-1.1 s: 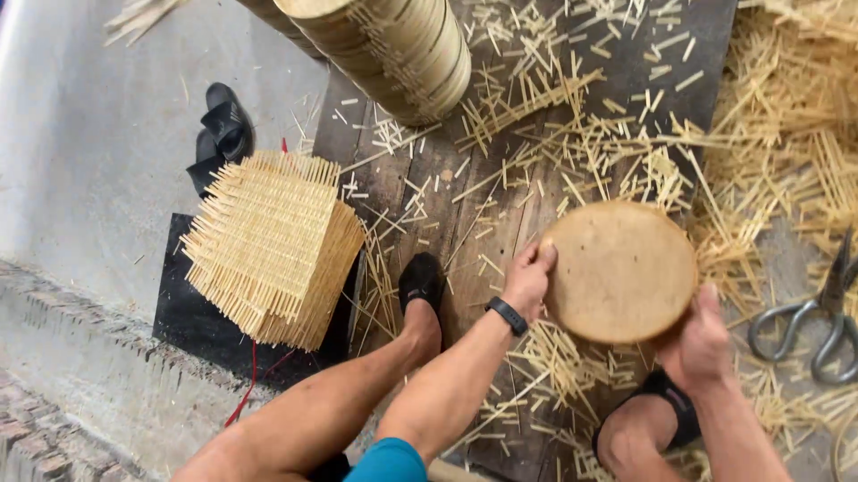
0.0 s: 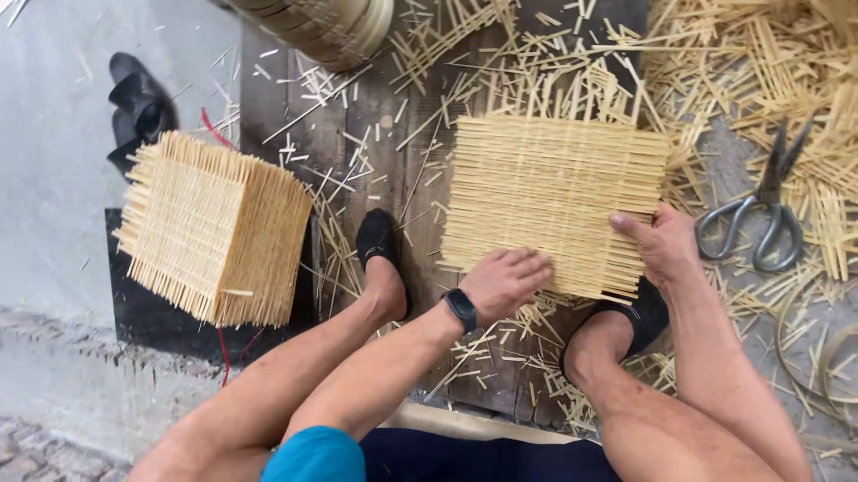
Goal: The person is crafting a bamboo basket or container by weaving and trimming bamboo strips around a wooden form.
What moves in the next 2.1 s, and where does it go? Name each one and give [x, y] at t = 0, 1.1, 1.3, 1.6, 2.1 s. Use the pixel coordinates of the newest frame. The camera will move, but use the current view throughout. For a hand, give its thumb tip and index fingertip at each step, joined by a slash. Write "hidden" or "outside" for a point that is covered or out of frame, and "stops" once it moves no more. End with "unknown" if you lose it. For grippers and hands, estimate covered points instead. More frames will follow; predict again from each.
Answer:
pale bamboo hoop: [842, 371] outside outside outside outside
thin bamboo hoop: [821, 341] [821, 341] [821, 341] [821, 341] outside
left hand: [528, 293]/[550, 260] [486, 168]/[435, 130] [522, 190]/[490, 147] [502, 203]/[478, 164] [507, 195]/[481, 161]
right hand: [624, 211]/[619, 200] outside outside outside outside

